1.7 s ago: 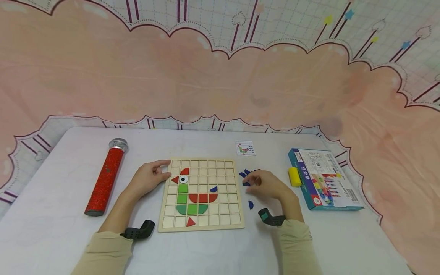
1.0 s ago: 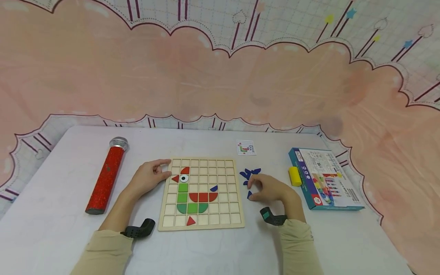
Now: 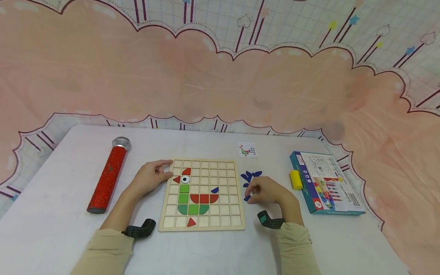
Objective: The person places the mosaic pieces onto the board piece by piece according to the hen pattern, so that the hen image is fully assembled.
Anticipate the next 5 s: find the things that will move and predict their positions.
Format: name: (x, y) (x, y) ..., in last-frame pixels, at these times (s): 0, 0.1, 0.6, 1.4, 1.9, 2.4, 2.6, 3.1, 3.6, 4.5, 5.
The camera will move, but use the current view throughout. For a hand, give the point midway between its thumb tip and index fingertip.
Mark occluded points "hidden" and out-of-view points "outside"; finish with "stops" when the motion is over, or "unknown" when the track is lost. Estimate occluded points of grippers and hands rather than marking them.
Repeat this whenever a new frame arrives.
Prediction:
blue semicircle mosaic piece: (247, 198) (247, 197) (238, 190) (224, 182) stops
blue semicircle mosaic piece: (258, 173) (258, 173) (258, 173) (258, 173) (258, 173) (260, 174) (260, 174) (261, 175) (245, 173) (231, 180) (231, 181)
right hand: (242, 199) (242, 198) (232, 190) (219, 182) (219, 181) (230, 175) (247, 173) (255, 176) (241, 175) (226, 181) (229, 182)

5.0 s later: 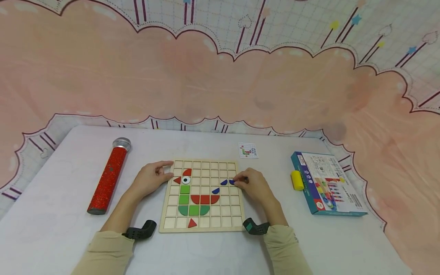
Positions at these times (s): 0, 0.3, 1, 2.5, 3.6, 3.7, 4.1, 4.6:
blue semicircle mosaic piece: (256, 176) (256, 176) (256, 176) (255, 176) (242, 177) (236, 179) (227, 188) (224, 192)
right hand: (230, 182) (229, 183) (220, 183) (249, 176) (237, 177) (233, 178) (222, 185) (219, 189)

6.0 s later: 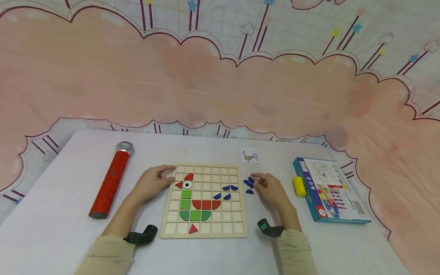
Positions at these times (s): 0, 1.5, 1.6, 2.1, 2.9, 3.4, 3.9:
blue semicircle mosaic piece: (251, 180) (239, 189) (236, 191) (234, 194) stops
right hand: (247, 180) (234, 191) (232, 193) (229, 196) (231, 197) (246, 183) (248, 186)

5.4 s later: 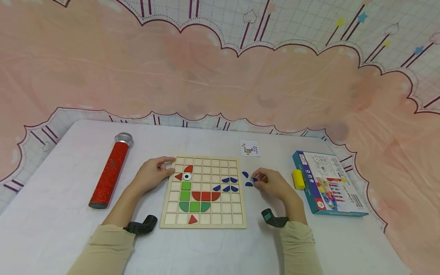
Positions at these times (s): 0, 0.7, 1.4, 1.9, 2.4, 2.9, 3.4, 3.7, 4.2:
blue semicircle mosaic piece: (255, 180) (239, 185) (228, 197) stops
right hand: (248, 181) (235, 184) (224, 195) (223, 196) (223, 197) (223, 197) (234, 185) (245, 176) (242, 176)

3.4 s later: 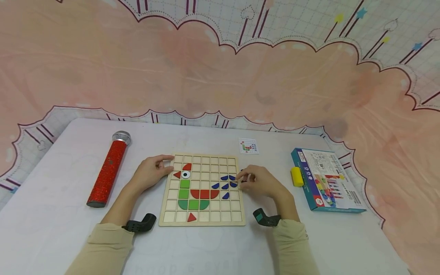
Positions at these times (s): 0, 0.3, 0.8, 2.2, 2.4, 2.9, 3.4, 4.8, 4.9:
blue semicircle mosaic piece: (244, 171) (244, 171) (246, 173) (253, 176) (254, 175) (246, 181) (239, 189) (234, 195) (234, 195)
right hand: (233, 183) (243, 174) (241, 174) (246, 178) (245, 178) (243, 181) (234, 187) (231, 196) (231, 196)

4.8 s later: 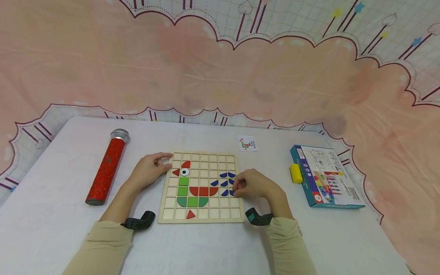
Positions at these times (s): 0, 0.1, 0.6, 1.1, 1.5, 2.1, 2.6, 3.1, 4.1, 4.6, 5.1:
blue semicircle mosaic piece: (244, 180) (244, 180) (244, 180) (246, 178) (247, 176) (236, 187) (234, 202) stops
right hand: (229, 194) (229, 193) (238, 180) (240, 180) (239, 179) (232, 187) (229, 200) (229, 203) stops

